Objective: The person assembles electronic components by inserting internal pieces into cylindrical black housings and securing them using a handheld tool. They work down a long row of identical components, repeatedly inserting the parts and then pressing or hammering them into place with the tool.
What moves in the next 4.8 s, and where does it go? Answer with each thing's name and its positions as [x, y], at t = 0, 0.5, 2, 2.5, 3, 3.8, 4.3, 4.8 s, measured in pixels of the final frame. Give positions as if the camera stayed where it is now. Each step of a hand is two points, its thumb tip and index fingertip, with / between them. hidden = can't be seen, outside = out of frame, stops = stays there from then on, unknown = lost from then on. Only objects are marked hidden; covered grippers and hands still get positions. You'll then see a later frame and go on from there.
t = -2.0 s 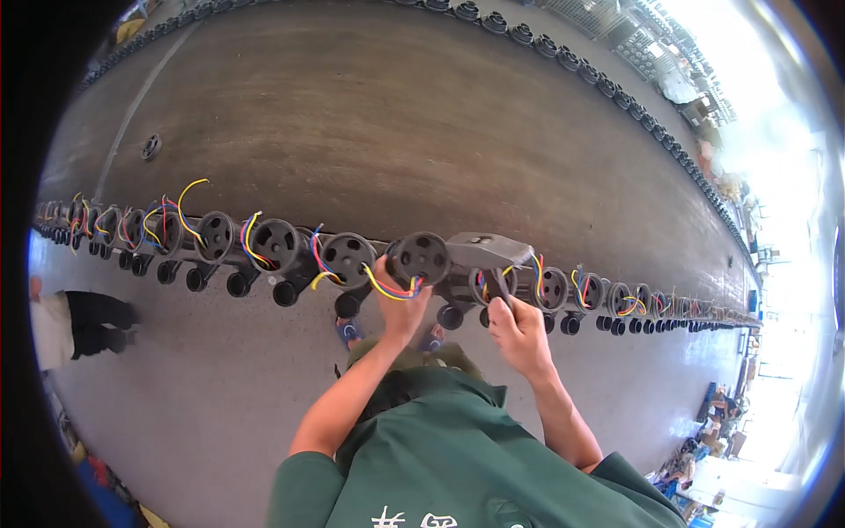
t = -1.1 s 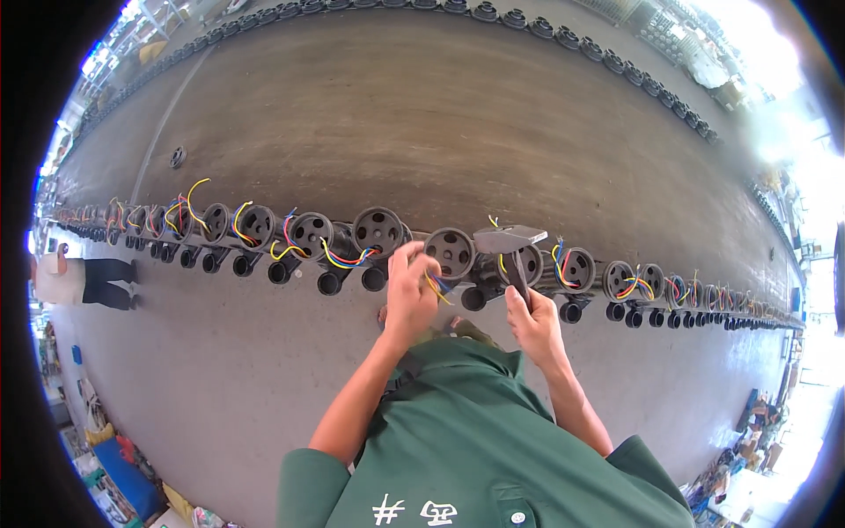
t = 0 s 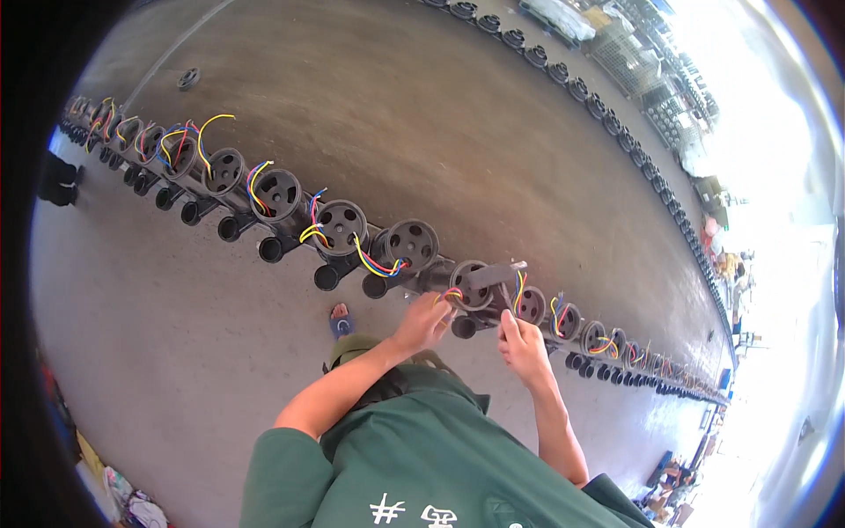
steel hammer with dark handle: [499, 282] [509, 284] [480, 295] [469, 292] [470, 293] [471, 298] [528, 297] [539, 311]
yellow, red and blue wire bundle: [453, 293] [449, 293] [484, 293] stops
left hand: [452, 315]/[447, 311] [453, 313]/[443, 313] [310, 376]/[308, 373] [336, 321]/[335, 324] [338, 319]/[340, 327] [299, 375]/[308, 388] outside outside
right hand: [505, 312]/[503, 339] [511, 317]/[510, 345] [478, 317]/[478, 331] [471, 317]/[469, 332] [473, 317]/[471, 331] [474, 316]/[475, 333] [520, 330]/[514, 350] [534, 340]/[529, 362]

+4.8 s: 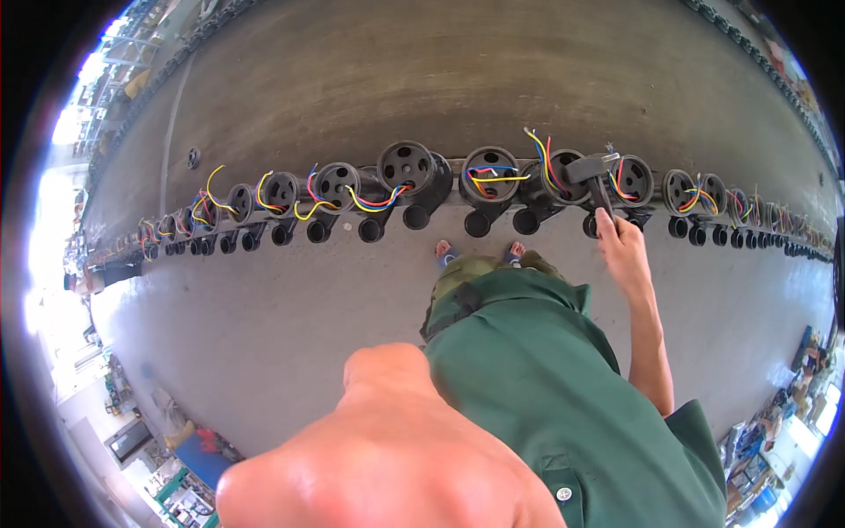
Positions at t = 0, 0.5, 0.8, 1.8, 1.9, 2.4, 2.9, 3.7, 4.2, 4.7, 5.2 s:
steel hammer with dark handle: [594, 177] [594, 187] [590, 189] [650, 177] [659, 181] [657, 190] [672, 193] [688, 182] [663, 195] [656, 194] [660, 178]
left hand: outside outside/[364, 510] outside/[388, 510] [580, 223]/[581, 171] [575, 212]/[579, 152] [608, 239]/[580, 192] [626, 211]/[603, 166] [628, 210]/[607, 166] [628, 212]/[608, 167] [628, 213]/[608, 172] [611, 221]/[593, 191]
right hand: [600, 214]/[605, 242] [596, 220]/[601, 247] [589, 220]/[596, 244] [652, 216]/[646, 242] [656, 218]/[650, 242] [652, 223]/[647, 246] [659, 221]/[655, 246] [670, 215]/[669, 244] [657, 221]/[650, 249] [653, 213]/[644, 242] [661, 209]/[653, 240]

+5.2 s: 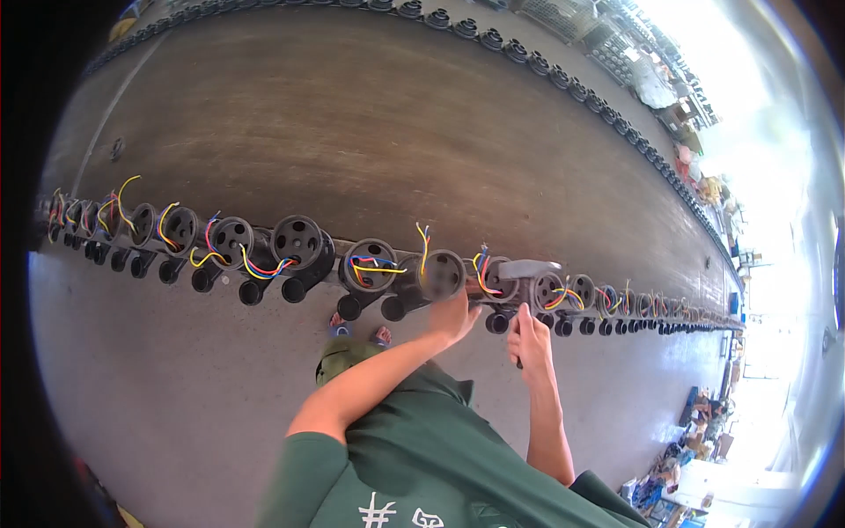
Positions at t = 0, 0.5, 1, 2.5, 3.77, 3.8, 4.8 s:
steel hammer with dark handle: [528, 279] [464, 277] [502, 293] [589, 311] [561, 298] stops
round perforated end cap: [441, 273] [441, 273] [433, 274] [514, 155] stops
yellow, red and blue wire bundle: [564, 298] [564, 298] [564, 298] [537, 322] [539, 313] [539, 313] [525, 315]
left hand: [477, 315]/[463, 287] [446, 301]/[414, 263] [440, 302]/[437, 247] [529, 336]/[528, 331] [533, 333]/[536, 327] [532, 334]/[535, 328] [525, 329]/[525, 312]
right hand: [526, 306]/[516, 333] [467, 312]/[472, 333] [495, 325]/[488, 349] [582, 336]/[572, 353] [567, 320]/[567, 336] [562, 318]/[563, 338] [578, 316]/[570, 329]

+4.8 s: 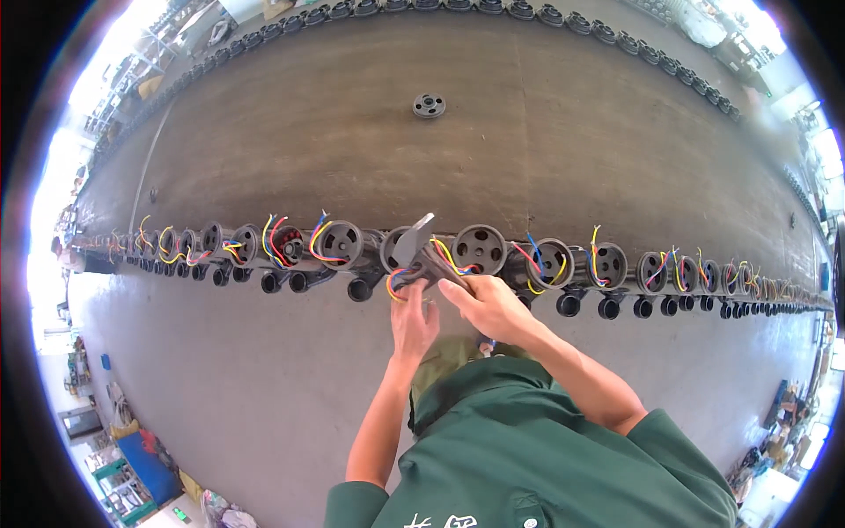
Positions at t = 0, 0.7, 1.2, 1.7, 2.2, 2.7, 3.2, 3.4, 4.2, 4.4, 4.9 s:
steel hammer with dark handle: [422, 251] [524, 241] [543, 238] [552, 239] [521, 253] [530, 248] [565, 226] [577, 261] [485, 282] [519, 312] [559, 309]
yellow, red and blue wire bundle: [395, 284] [407, 271] stops
left hand: [432, 304]/[425, 282] [505, 273]/[460, 236] [506, 274]/[478, 241] [503, 271]/[476, 241] [507, 272]/[478, 239] [511, 272]/[479, 237] [516, 274]/[469, 231] [515, 271]/[471, 229] [500, 277]/[455, 228] [508, 284]/[462, 233] [489, 252]/[479, 236]
right hand: [447, 284]/[461, 305] [527, 282]/[534, 304] [536, 279]/[542, 306] [536, 277]/[545, 304] [529, 278]/[536, 302] [532, 275]/[540, 299] [554, 269]/[550, 298] [546, 293]/[545, 313] [497, 317]/[512, 314] [508, 327]/[518, 324] [528, 320]/[516, 342]

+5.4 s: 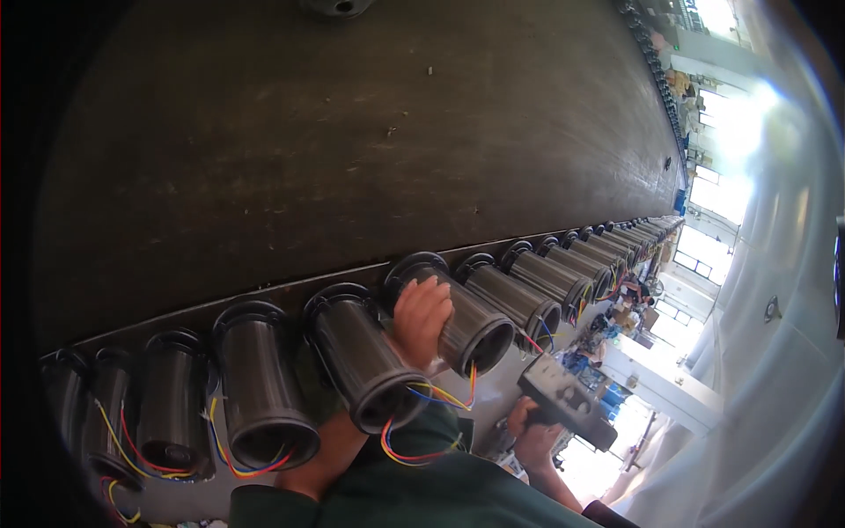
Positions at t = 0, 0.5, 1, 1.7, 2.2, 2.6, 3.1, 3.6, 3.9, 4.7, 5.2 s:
steel hammer with dark handle: [564, 404] [482, 329] [604, 313] [586, 310] [565, 314] [565, 310] [569, 310] [569, 300] [573, 297] [558, 295] [566, 297]
yellow, red and blue wire bundle: [543, 340] [543, 340] [544, 343] [565, 342] [562, 355] [542, 320] [528, 363] [513, 356] [511, 359] [509, 349] [516, 353]
left hand: [461, 328]/[449, 302] [452, 314]/[426, 285] [533, 334]/[512, 325] [553, 314]/[539, 310] [527, 346]/[517, 345] [519, 300]/[502, 296] [505, 343]/[499, 337] [495, 340]/[493, 327] [497, 340]/[496, 329] [497, 333]/[497, 323] [497, 333]/[494, 323]
right hand: [513, 406]/[504, 405] [494, 369]/[493, 373] [590, 345]/[580, 351] [578, 344]/[558, 349] [563, 347]/[546, 349] [562, 342]/[547, 345] [565, 346]/[553, 341] [557, 332]/[553, 333] [571, 327]/[565, 337] [561, 326]/[556, 340] [560, 332]/[552, 339]

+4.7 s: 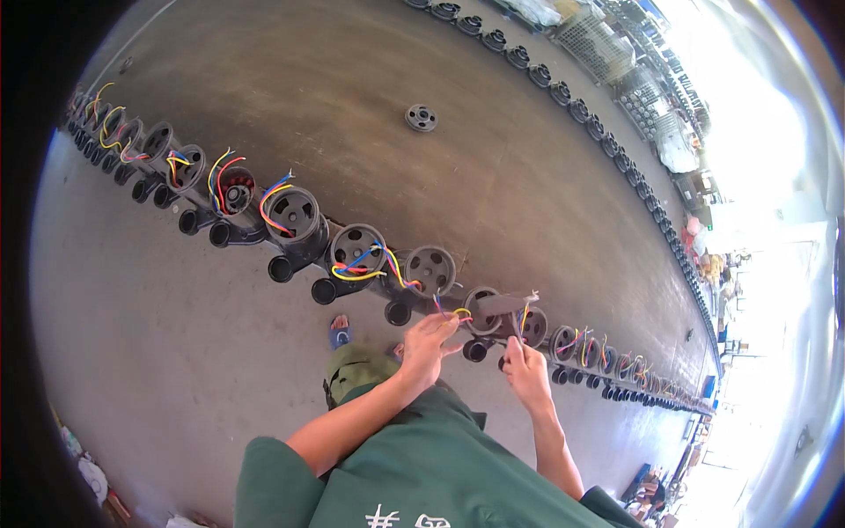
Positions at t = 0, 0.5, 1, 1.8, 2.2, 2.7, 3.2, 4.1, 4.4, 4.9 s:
steel hammer with dark handle: [510, 310] [518, 318] [549, 329] [535, 325] [544, 334] [545, 336] [545, 331] [540, 329] [527, 331] [604, 348]
yellow, red and blue wire bundle: [454, 314] [458, 314] [485, 313] stops
left hand: [452, 324]/[455, 318] [452, 321]/[453, 318] [466, 346]/[442, 331] [525, 338]/[513, 305] [523, 343]/[510, 310] [522, 347]/[506, 307] [515, 346]/[501, 306] [513, 345]/[504, 308] [504, 340]/[499, 310] [558, 363]/[550, 343]
right hand: [511, 342]/[509, 367] [510, 350]/[505, 368] [551, 363]/[539, 373] [535, 352]/[533, 361] [541, 355]/[536, 368] [542, 357]/[540, 376] [541, 355]/[540, 375] [543, 358]/[538, 376] [529, 356]/[528, 365] [598, 378]/[588, 383]

